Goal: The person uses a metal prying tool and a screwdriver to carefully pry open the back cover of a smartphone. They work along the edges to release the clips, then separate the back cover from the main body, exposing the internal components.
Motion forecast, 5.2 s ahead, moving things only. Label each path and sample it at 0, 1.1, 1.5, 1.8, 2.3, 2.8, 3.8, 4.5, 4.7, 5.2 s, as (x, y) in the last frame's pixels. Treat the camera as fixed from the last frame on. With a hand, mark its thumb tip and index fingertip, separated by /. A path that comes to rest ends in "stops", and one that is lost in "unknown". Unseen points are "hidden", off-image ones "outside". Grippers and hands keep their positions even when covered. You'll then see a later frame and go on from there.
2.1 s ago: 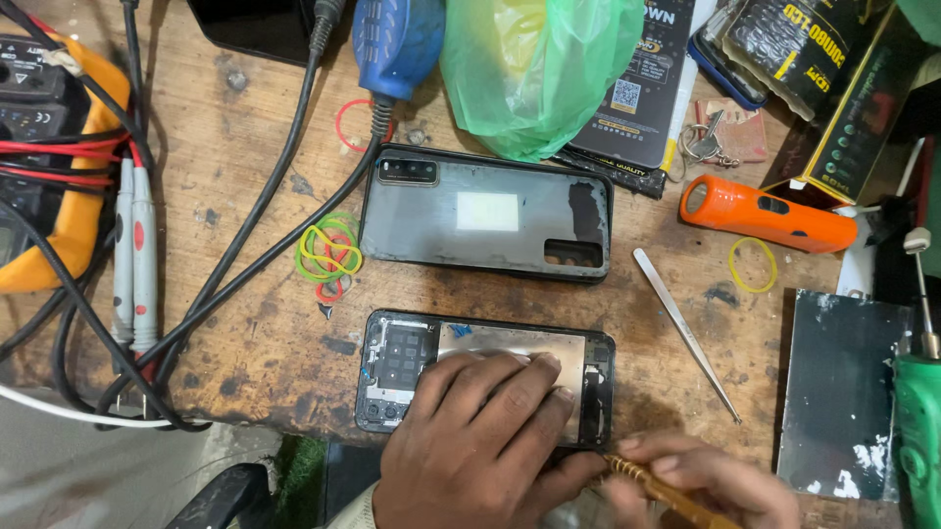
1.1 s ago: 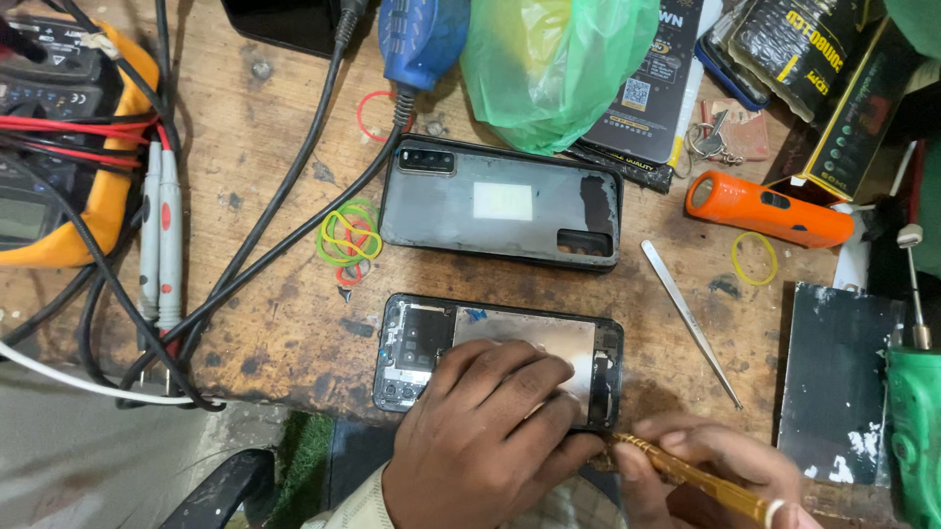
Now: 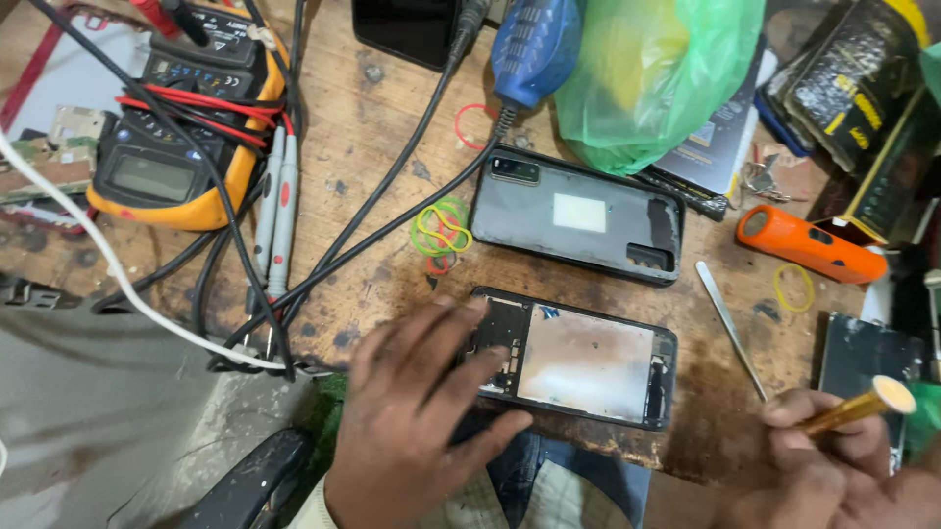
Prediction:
gold precision screwdriver: (838, 416) (760, 396) stops
silver metal tweezers: (731, 331) (731, 331) (731, 331) (731, 331) (746, 331) (923, 414) hidden outside outside outside
left hand: (523, 419)/(499, 352) (693, 518)/(681, 497) (686, 465)/(674, 471) (665, 392)/(666, 372) (610, 241)/(580, 223) (654, 245)/(643, 236) (556, 508)/(553, 504) (682, 465)/(690, 444) (681, 467)/(692, 438) (677, 463)/(690, 435)
right hand: (784, 410)/(894, 377) (886, 481)/(912, 477) (894, 489)/(922, 487) (858, 440)/(907, 424) (789, 399)/(813, 361) (837, 440)/(869, 399) outside (727, 505)/(746, 489) (713, 499)/(739, 486) (703, 482)/(727, 471)

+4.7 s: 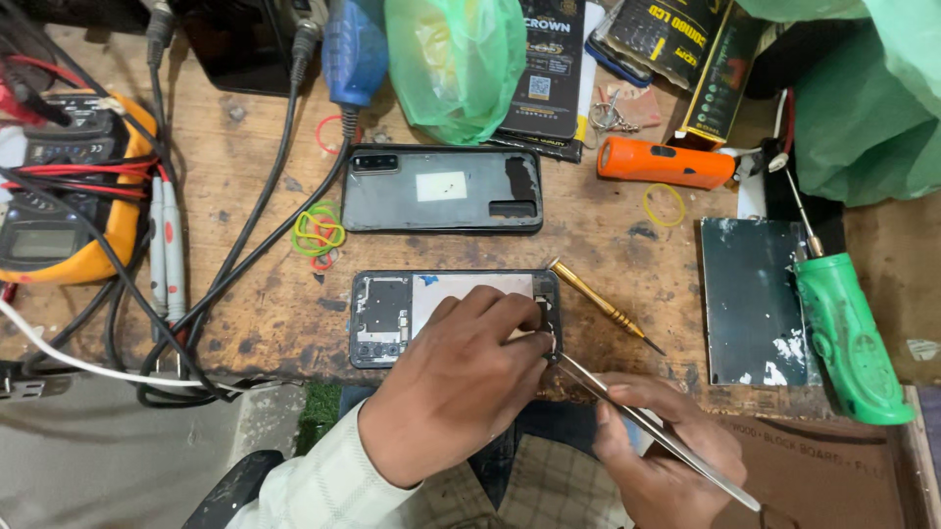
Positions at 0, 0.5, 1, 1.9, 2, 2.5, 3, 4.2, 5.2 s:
smartphone without back cover: (453, 316) (451, 313) (452, 309) (454, 314) (454, 314) (464, 323) (448, 294) (427, 298) (424, 293)
silver metal tweezers: (657, 432) (653, 433) (578, 429) (685, 446) (693, 451) (747, 304) (661, 296) stops
left hand: (537, 377)/(544, 349) (534, 375)/(541, 347) (541, 368)/(539, 356) (570, 368)/(553, 372) (561, 355)/(556, 351) (457, 383)/(446, 272) (428, 355)/(428, 247) (380, 349)/(408, 312) (353, 332)/(389, 302)
right hand: (603, 408)/(622, 390) (592, 396)/(606, 379) (565, 404)/(572, 410) (659, 427)/(692, 425) (658, 423)/(686, 424) (706, 324)/(722, 359) (644, 330)/(670, 322) (638, 338)/(662, 338) outside

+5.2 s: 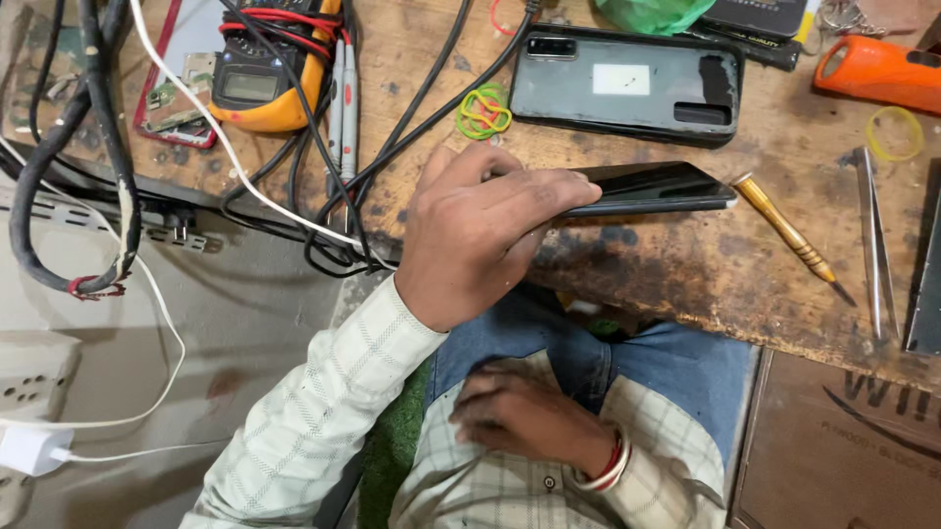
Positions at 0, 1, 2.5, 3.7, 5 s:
smartphone without back cover: (610, 191) (597, 232) (718, 204) (603, 201) (620, 254)
left hand: (529, 219)/(587, 185) (508, 274)/(519, 183) (497, 110)/(565, 105) (578, 135)/(550, 102) (677, 260)/(529, 125)
right hand: (465, 439)/(459, 425) (716, 175)/(734, 168) (816, 322)/(888, 300) (691, 345)/(723, 312) (722, 413)/(742, 392)

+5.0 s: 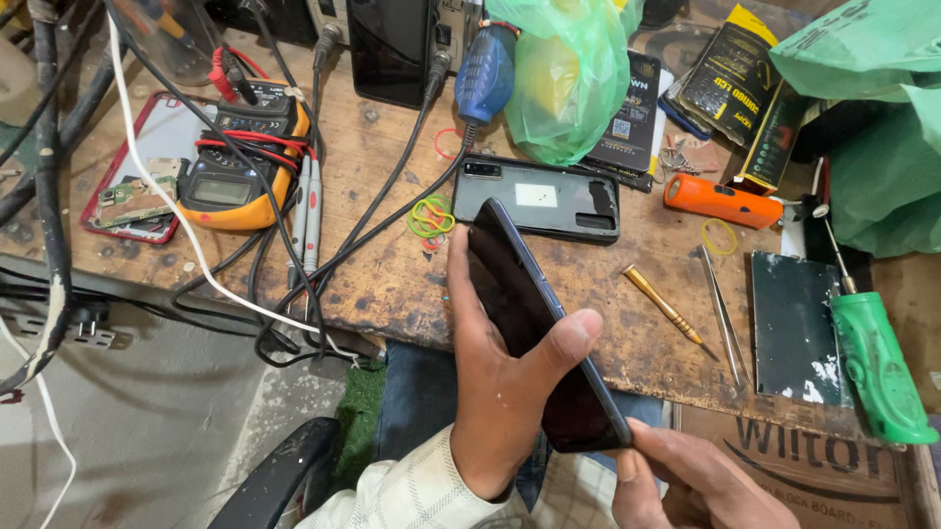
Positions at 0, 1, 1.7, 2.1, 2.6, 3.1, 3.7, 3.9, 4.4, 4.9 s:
smartphone without back cover: (541, 326) (533, 348) (503, 347) (486, 373) (492, 382) (498, 410) (639, 402) (669, 263) (595, 243) (606, 264)
left hand: (586, 320)/(471, 232) (581, 362)/(467, 234) (527, 333)/(441, 248) (442, 354)/(530, 341) (432, 386)/(548, 350) (432, 368)/(565, 342) (625, 360)/(672, 313) (562, 360)/(569, 298) (539, 345)/(558, 292) (523, 360)/(537, 352)
right hand: (632, 451)/(643, 432) (613, 472)/(611, 419) (542, 487)/(551, 409) (536, 494)/(547, 445) (550, 486)/(557, 458) (585, 473)/(588, 458) (720, 330)/(647, 257) (705, 179)/(670, 191) (623, 162)/(605, 185) (635, 186)/(639, 180)

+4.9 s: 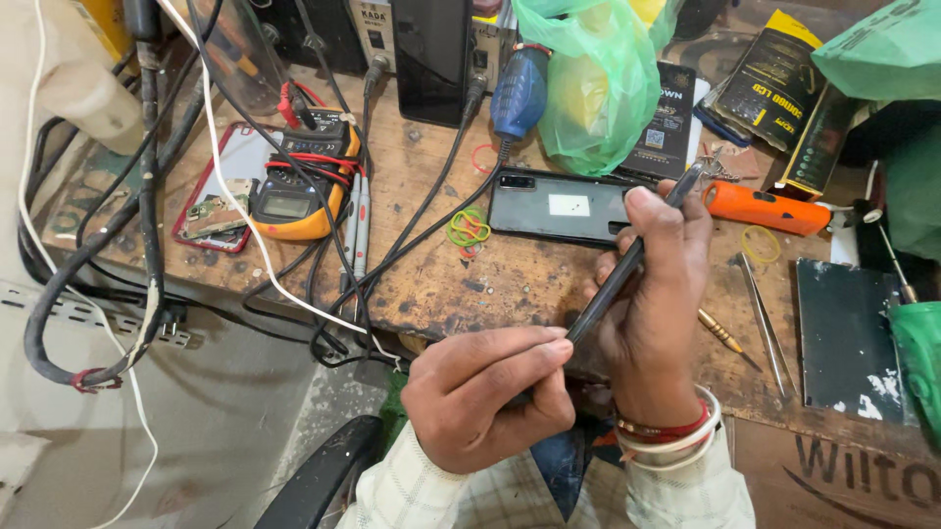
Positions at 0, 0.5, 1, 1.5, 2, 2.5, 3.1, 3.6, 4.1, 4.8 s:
smartphone without back cover: (625, 267) (617, 277) (613, 289) (625, 287) (600, 305) (625, 341) (586, 343) (583, 324) (520, 293) (520, 292)
left hand: (545, 356)/(554, 346) (541, 394)/(548, 355) (530, 389)/(541, 364) (534, 391)/(542, 367) (526, 394)/(546, 343) (583, 330)/(562, 295) (588, 365)/(582, 297) (561, 339)/(525, 252) (558, 309)/(507, 247) (582, 321)/(480, 210)
right hand: (654, 193)/(662, 188) (636, 198)/(657, 183) (640, 216)/(661, 195) (637, 229)/(690, 182) (570, 275)/(658, 193) (694, 255)/(627, 204) (658, 290)/(647, 256) (643, 358)/(656, 327) (617, 391)/(616, 343) (598, 404)/(601, 377)

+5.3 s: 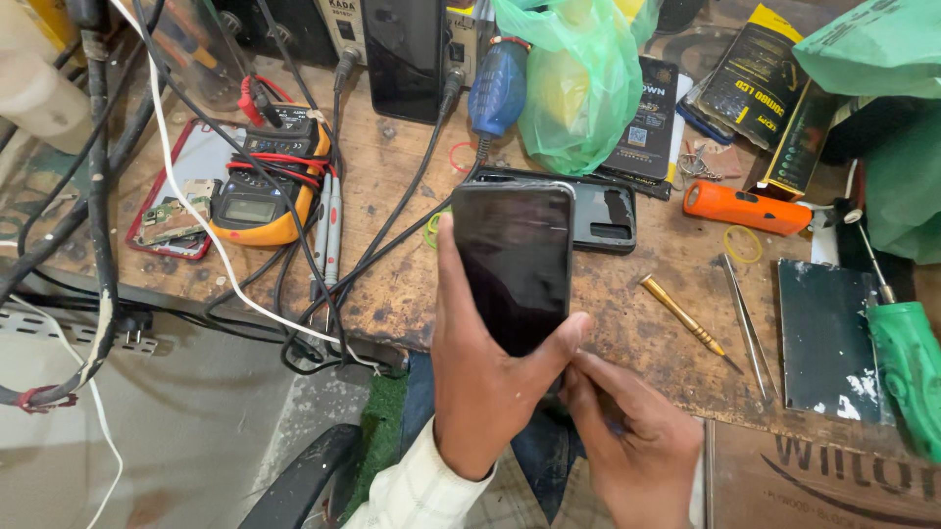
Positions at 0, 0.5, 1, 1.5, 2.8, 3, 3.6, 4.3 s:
smartphone without back cover: (512, 294) (524, 274) (528, 264) (538, 265) (565, 269) (566, 269) (543, 254) (546, 245)
left hand: (577, 319)/(436, 218) (584, 291)/(454, 201) (585, 284)/(462, 190) (589, 287)/(475, 187) (593, 307)/(505, 192) (595, 308)/(510, 192) (585, 282)/(484, 178) (583, 277)/(480, 175)
right hand: (576, 381)/(581, 352) (572, 349)/(584, 324) (578, 354)/(579, 322) (568, 346)/(583, 321) (560, 373)/(614, 306) (562, 374)/(616, 305) (586, 367)/(601, 303) (597, 327)/(586, 329)

